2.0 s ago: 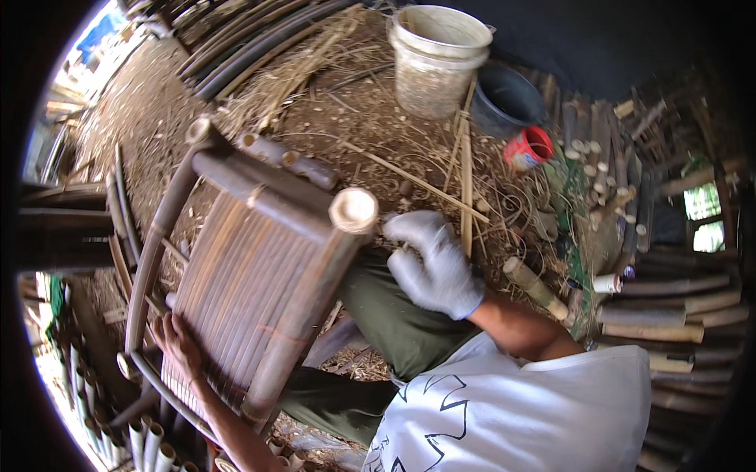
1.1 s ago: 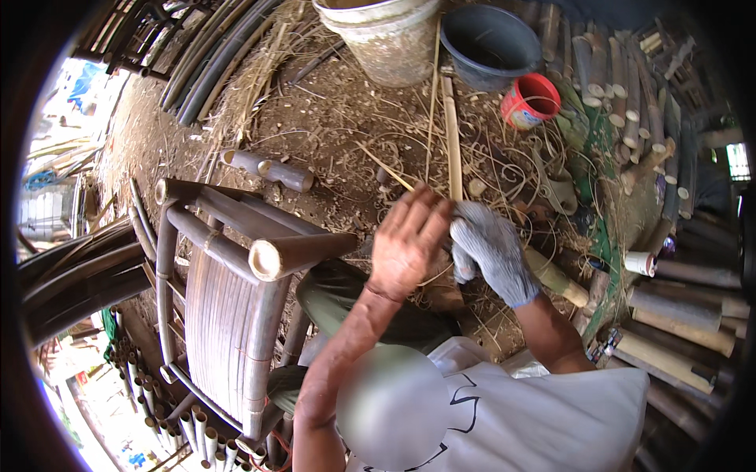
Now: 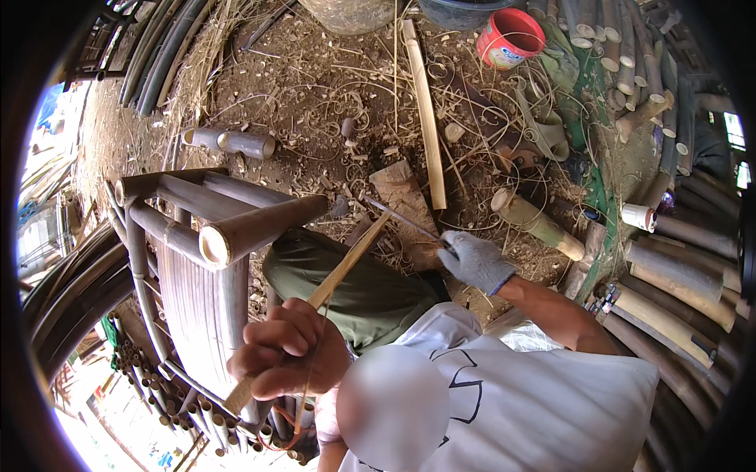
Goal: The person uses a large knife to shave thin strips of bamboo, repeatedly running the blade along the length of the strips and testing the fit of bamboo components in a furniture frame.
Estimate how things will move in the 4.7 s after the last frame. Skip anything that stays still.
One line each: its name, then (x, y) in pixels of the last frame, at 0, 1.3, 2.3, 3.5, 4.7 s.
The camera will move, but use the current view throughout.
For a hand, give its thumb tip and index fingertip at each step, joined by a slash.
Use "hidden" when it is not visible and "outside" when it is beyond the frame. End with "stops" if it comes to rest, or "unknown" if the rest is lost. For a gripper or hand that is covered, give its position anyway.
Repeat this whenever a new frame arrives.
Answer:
thin bamboo strip: (325, 289) (254, 395) (300, 323) (227, 374) (214, 354)
large knife with wooden handle: (423, 231) (391, 209) (184, 265) (220, 295) (161, 330)
left hand: (255, 404)/(275, 354) (212, 465)/(226, 431) (318, 429)/(287, 403) (240, 398)/(239, 372) (272, 398)/(268, 370)
right hand: (442, 253)/(447, 240) (421, 224)/(427, 224) (204, 303)/(220, 287) (280, 321)/(278, 286) (191, 344)/(185, 316)

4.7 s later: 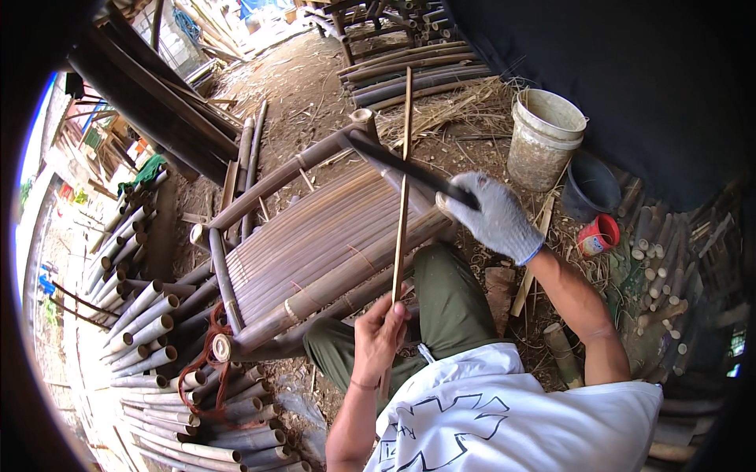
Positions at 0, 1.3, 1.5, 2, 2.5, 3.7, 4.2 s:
thin bamboo strip: (400, 236) (431, 236) (435, 242) (428, 236) (436, 262) (424, 249) (431, 258)
large knife with wooden handle: (425, 179) (451, 156) (458, 151) (441, 206) (472, 131) (447, 167) (465, 123)
left hand: (402, 304)/(405, 289) (405, 343)/(403, 320) (406, 350)/(405, 327) (402, 347)/(399, 331) (402, 367)/(401, 348) (400, 351)/(406, 330) (398, 369)/(404, 351)
right hand: (449, 202)/(457, 192) (462, 183)/(479, 179) (470, 172)/(491, 174) (458, 226)/(479, 210) (486, 154)/(503, 169) (460, 194)/(475, 192) (479, 150)/(489, 162)

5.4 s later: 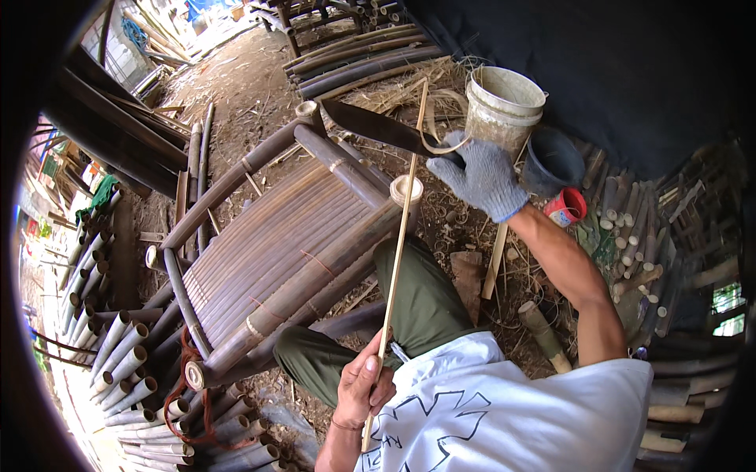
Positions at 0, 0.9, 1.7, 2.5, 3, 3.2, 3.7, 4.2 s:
thin bamboo strip: (398, 254) (380, 212) (410, 250) (387, 284) (364, 237) (369, 235) (399, 255) (403, 211)
large knife with wooden handle: (408, 138) (370, 246) (426, 128) (429, 151) (362, 245) (367, 224) (431, 150) (397, 234)
left hand: (371, 357)/(386, 329) (376, 271)/(396, 265) (390, 353)/(399, 333) (368, 312)/(378, 284) (369, 294)/(368, 276) (372, 303)/(370, 282) (383, 365)/(379, 348) (395, 258)/(404, 243)
right hand: (427, 161)/(449, 153) (398, 261)/(413, 219) (450, 144)/(463, 151) (405, 159)/(401, 178) (387, 263)/(410, 234) (392, 242)/(418, 213) (451, 167)/(473, 161) (421, 254)/(445, 227)

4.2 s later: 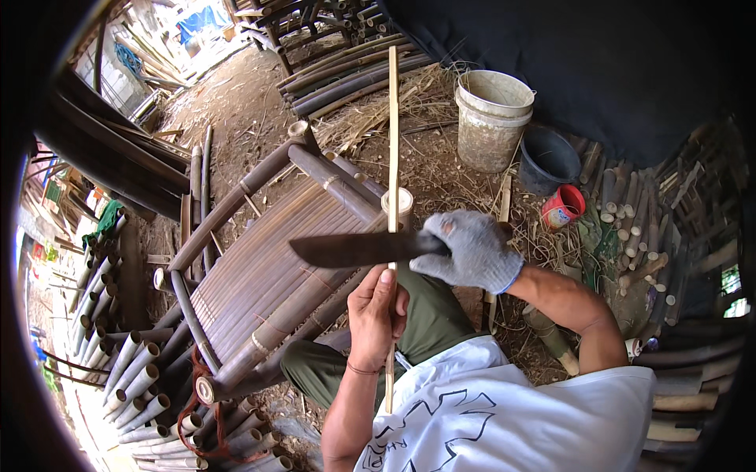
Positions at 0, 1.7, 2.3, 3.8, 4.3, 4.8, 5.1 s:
thin bamboo strip: (392, 224) (368, 238) (362, 265) (368, 260) (356, 259) (290, 285) (296, 275)
large knife with wooden handle: (387, 247) (376, 228) (453, 101) (472, 140) (406, 199) (517, 236) (493, 275)
left hand: (387, 270)/(397, 254) (372, 311)/(369, 284) (364, 363)/(369, 346) (368, 350)/(383, 340) (362, 320)/(380, 318) (294, 302)/(307, 288) (299, 286)/(312, 271)
right hand: (411, 265)/(434, 237) (405, 244)/(418, 224) (469, 134)/(478, 145) (466, 169)/(457, 179) (400, 247)/(403, 259) (504, 222)/(506, 224) (496, 286)/(505, 276)

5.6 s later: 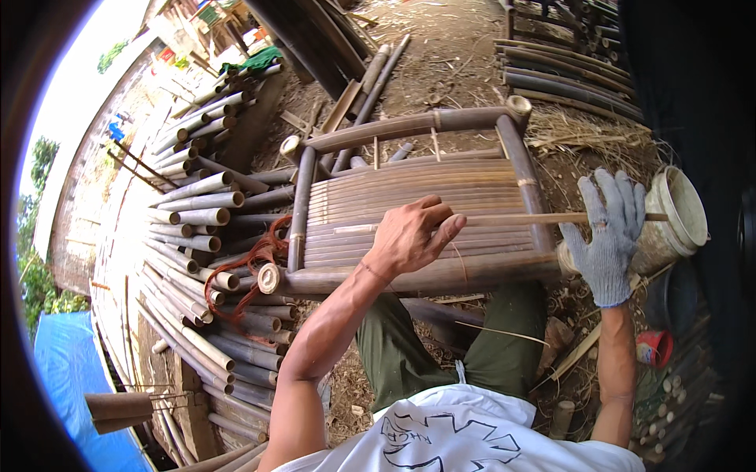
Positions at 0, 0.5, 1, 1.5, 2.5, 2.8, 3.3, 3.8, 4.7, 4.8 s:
thin bamboo strip: (496, 219) (406, 173) (416, 158) (412, 162) (413, 175) (415, 170) (410, 161) stops
left hand: (458, 218)/(443, 222) (387, 165)/(383, 175) (376, 157)/(368, 167) (371, 154)/(363, 165) (393, 172)/(390, 173) (390, 171)/(387, 169) (430, 185)/(412, 159) (429, 301)/(408, 258) (458, 317)/(458, 284) (452, 322)/(452, 302)
right hand: (576, 220)/(590, 184) (487, 168)/(490, 162) (438, 137)/(461, 155) (436, 144)/(453, 161) (451, 157)/(466, 164) (446, 160)/(464, 165) (424, 332)/(430, 297) (530, 227)/(524, 205) (535, 394)/(540, 394) (551, 385)/(556, 384)

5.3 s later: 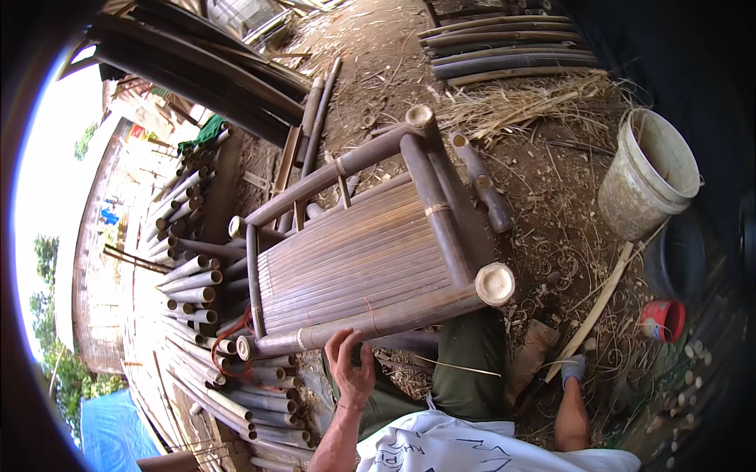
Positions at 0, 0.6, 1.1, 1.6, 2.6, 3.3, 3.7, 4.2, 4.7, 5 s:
large knife with wooden handle: (537, 380) (537, 380) (537, 380) (537, 380) (543, 377) hidden outside outside stops
wide dark split bamboo section: (408, 342) (408, 342) (425, 339) (451, 346) (419, 353) (525, 403) (527, 432) (530, 440) stops
left hand: (369, 344)/(364, 335) (341, 352)/(350, 352) (430, 353)/(435, 327) (434, 362)/(446, 335) (412, 359)/(415, 336) (475, 393)/(506, 344) (524, 435)/(522, 393) (522, 449)/(519, 408) stops
right hand: (568, 357)/(571, 361) (562, 392)/(569, 385) (535, 415)/(545, 407) (540, 426)/(553, 422) (534, 389)/(553, 377) outside/(635, 471) outside outside/(515, 468) stops

